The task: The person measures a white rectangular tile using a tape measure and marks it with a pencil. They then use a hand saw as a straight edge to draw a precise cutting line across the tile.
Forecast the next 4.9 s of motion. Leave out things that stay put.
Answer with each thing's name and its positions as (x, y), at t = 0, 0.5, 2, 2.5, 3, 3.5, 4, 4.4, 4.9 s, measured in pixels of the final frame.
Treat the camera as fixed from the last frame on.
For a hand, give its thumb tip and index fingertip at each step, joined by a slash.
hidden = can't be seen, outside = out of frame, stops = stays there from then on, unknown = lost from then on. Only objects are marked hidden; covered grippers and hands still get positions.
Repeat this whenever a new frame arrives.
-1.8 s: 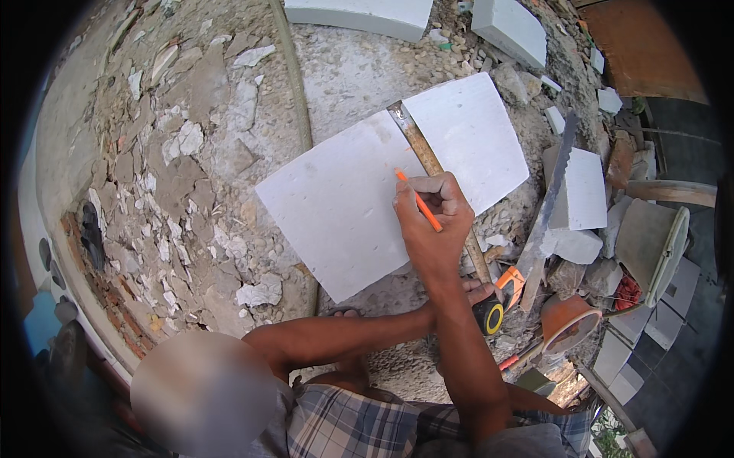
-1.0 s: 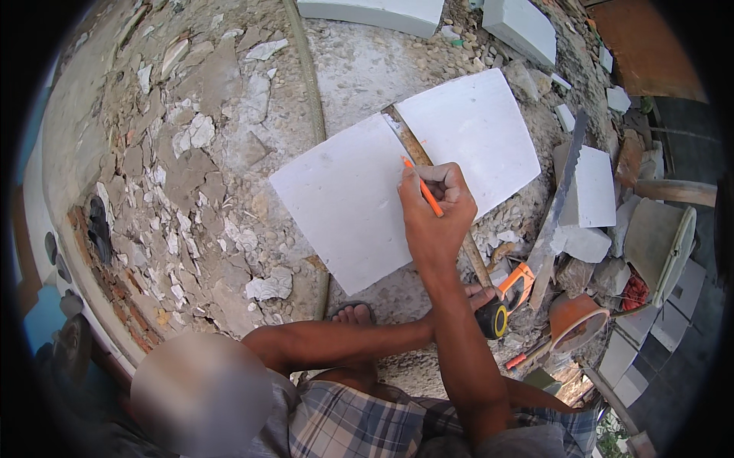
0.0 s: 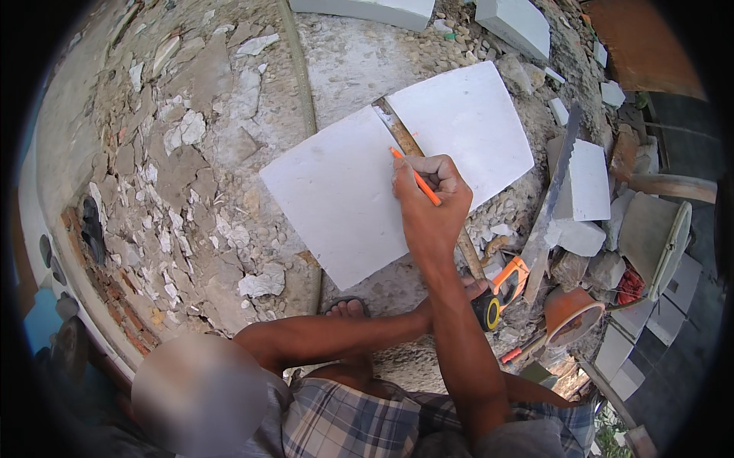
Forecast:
orange pencil: (416, 177) (448, 209) (431, 218) (430, 217) (430, 218) (446, 218) (455, 204) stops
left hand: (483, 285)/(481, 298) (486, 278)/(476, 295) (478, 290)/(481, 297) (479, 289)/(482, 297) (480, 283)/(481, 297) (481, 277)/(476, 293) (497, 274)/(492, 294) (496, 275)/(496, 286) (494, 275)/(491, 287)
right hand: (408, 164)/(410, 169) (434, 195)/(441, 196) (416, 206)/(423, 208) (415, 205)/(420, 207) (417, 205)/(419, 209) (431, 205)/(435, 208) (442, 191)/(445, 196) stops

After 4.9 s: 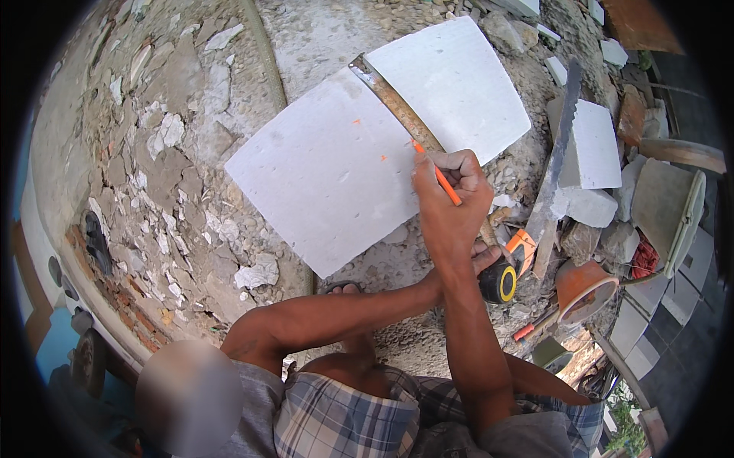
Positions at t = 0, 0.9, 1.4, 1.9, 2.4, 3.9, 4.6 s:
orange pencil: (438, 173) (623, 173) (525, 255) (552, 276) hidden (480, 251) (479, 249)
black and yellow tape measure: (499, 283) (392, 317) (266, 332) (285, 302) stops
hand saw with orange handle: (549, 180) (549, 180) (523, 175) (540, 188) (391, 213) (378, 209) (378, 209)
left hand: (497, 251)/(494, 264) (396, 286)/(409, 285) (267, 296)/(241, 295) (259, 272)/(232, 267) (257, 170)/(290, 133) (363, 169)/(316, 107) (364, 173)/(309, 107)
right hand: (418, 161)/(422, 165) (604, 159)/(596, 160) (509, 250)/(523, 246) (536, 267)/(537, 269) (482, 275)/(439, 293) (461, 289)/(452, 268) (459, 287)/(452, 266)

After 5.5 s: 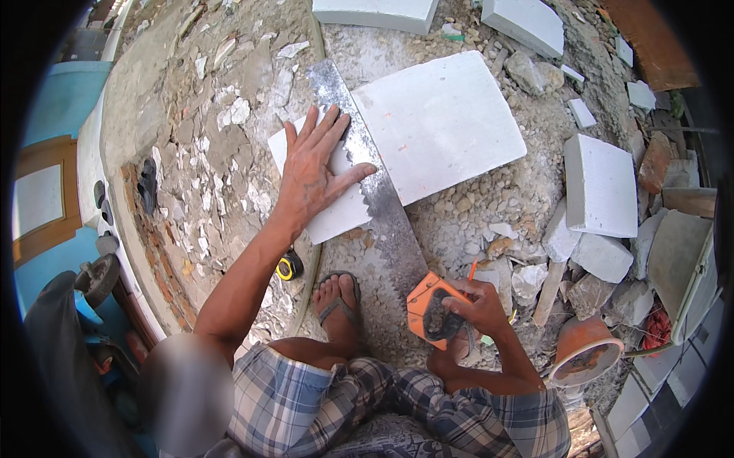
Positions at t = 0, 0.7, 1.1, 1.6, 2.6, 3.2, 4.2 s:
orange pencil: (473, 273) (530, 236) (399, 117) (402, 126) (484, 241) (480, 284) (477, 281)
hand saw with orange handle: (385, 210) (382, 204) (389, 197) (386, 197) (387, 197) (403, 193) (405, 195)
left hand: (372, 174)/(346, 118) (375, 173)/(345, 117) (379, 172)/(351, 118) (375, 174)/(350, 119) (374, 175)/(347, 119) (390, 163)/(364, 108) (392, 165)/(370, 111)
right hand: (444, 303)/(443, 285) (504, 231)/(499, 215) (390, 118)/(390, 122) (390, 126)/(390, 123) (458, 246)/(460, 232) (455, 290)/(463, 277) (457, 290)/(462, 280)

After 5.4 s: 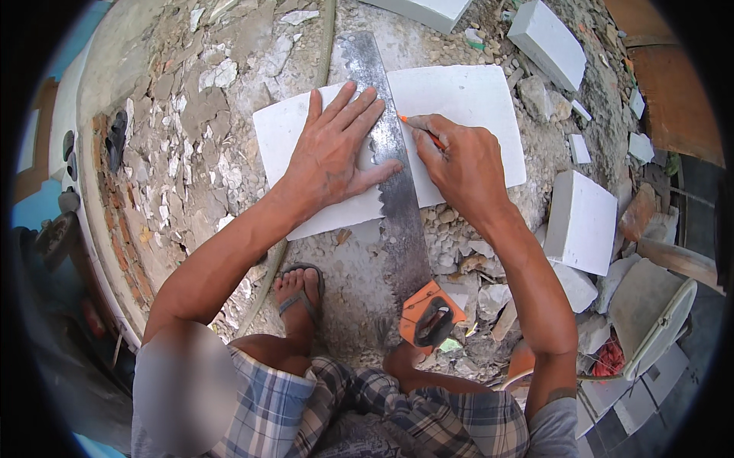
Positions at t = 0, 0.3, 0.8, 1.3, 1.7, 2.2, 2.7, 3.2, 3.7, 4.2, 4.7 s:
orange pencil: (425, 133) (432, 161) (460, 305) (510, 298) (432, 302) (362, 298) (450, 218) (413, 158) (407, 159) stops
hand saw with orange handle: (397, 191) (399, 194) (400, 199) (516, 196) (441, 204) (314, 208) (331, 192) (334, 204) (329, 207) (326, 212) (325, 220)
large white rectangular tile: (390, 144) (390, 144) (390, 144) (390, 142) (387, 166) (394, 176) stops
left hand: (391, 164)/(380, 103) (393, 165)/(377, 102) (395, 160)/(381, 101) (303, 136)/(282, 109) (315, 226)/(294, 187) (305, 252)/(306, 227) (297, 264)/(292, 248) (301, 263)/(282, 262) (302, 267)/(279, 266) (305, 271)/(292, 266) (311, 275)/(292, 276)
right hand: (422, 139)/(422, 129) (429, 168)/(429, 155) (445, 307)/(447, 297) (496, 290)/(491, 287) (412, 298)/(412, 289) (327, 352)/(349, 308) (443, 217)/(434, 207) (403, 154)/(402, 155) (394, 157)/(398, 153) stops

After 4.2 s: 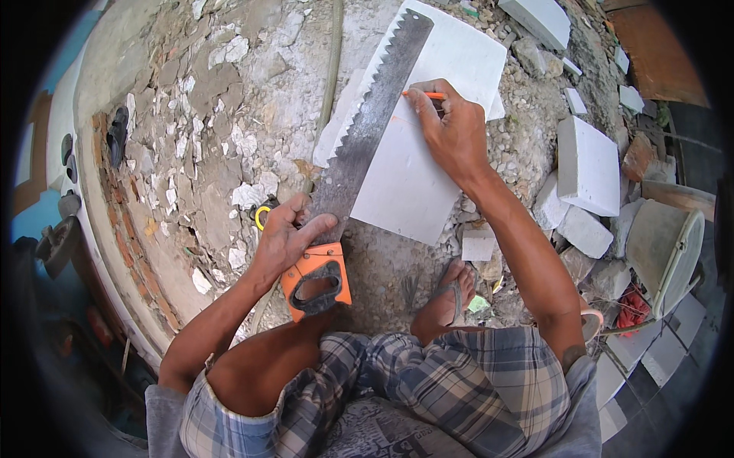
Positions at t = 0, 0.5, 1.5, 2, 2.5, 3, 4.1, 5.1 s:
orange pencil: (425, 95) (426, 94) (496, 113) (464, 121) (462, 120) (460, 120) (463, 124) (459, 215)
hand saw with orange handle: (351, 159) (350, 166) (391, 177) (387, 175) (390, 175) (387, 176) (388, 176) (437, 113)
left hand: (332, 220)/(317, 218) (338, 224)/(317, 228) (363, 246)/(335, 249) (357, 246)/(334, 250) (358, 249)/(339, 251) (356, 247)/(340, 247) (359, 247)/(338, 251) (419, 182)/(393, 180)
right hand: (416, 95)/(417, 93) (416, 94)/(419, 91) (489, 103)/(482, 107) (456, 116)/(453, 116) (454, 117)/(453, 113) (449, 120)/(449, 113) (455, 122)/(453, 114) (435, 239)/(437, 215)

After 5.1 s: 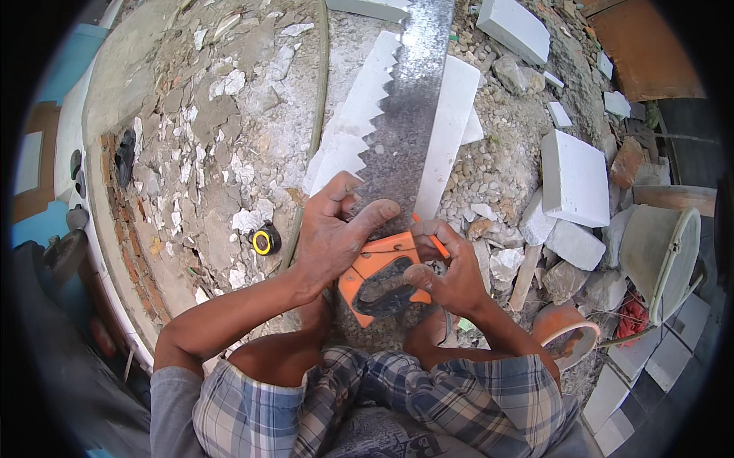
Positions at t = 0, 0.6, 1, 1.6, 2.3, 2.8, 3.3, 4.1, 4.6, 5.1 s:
orange pencil: (432, 237) (534, 264) (519, 254) (481, 230) (488, 215) (309, 211) (453, 75) (417, 31) stops
black and yellow tape measure: (266, 240) (266, 240) (266, 240) (267, 239) (268, 238) (290, 244) (442, 103) (419, 55) stops
hand saw with orange handle: (404, 143) (536, 192) (519, 198) (508, 192) stops
left hand: (391, 208)/(369, 207) (318, 180)/(306, 179) (332, 196)/(301, 182) (332, 189)/(308, 180) (285, 247)/(267, 229) (283, 239)/(297, 205) (284, 220)/(290, 225) (320, 226)/(316, 230) stops
right hand: (408, 260)/(413, 237) (514, 258)/(521, 255) (538, 247)/(542, 242) (423, 260)/(458, 210) (429, 249)/(464, 193) (272, 273)/(287, 204) (448, 111)/(448, 90) (420, 64)/(422, 53) stops

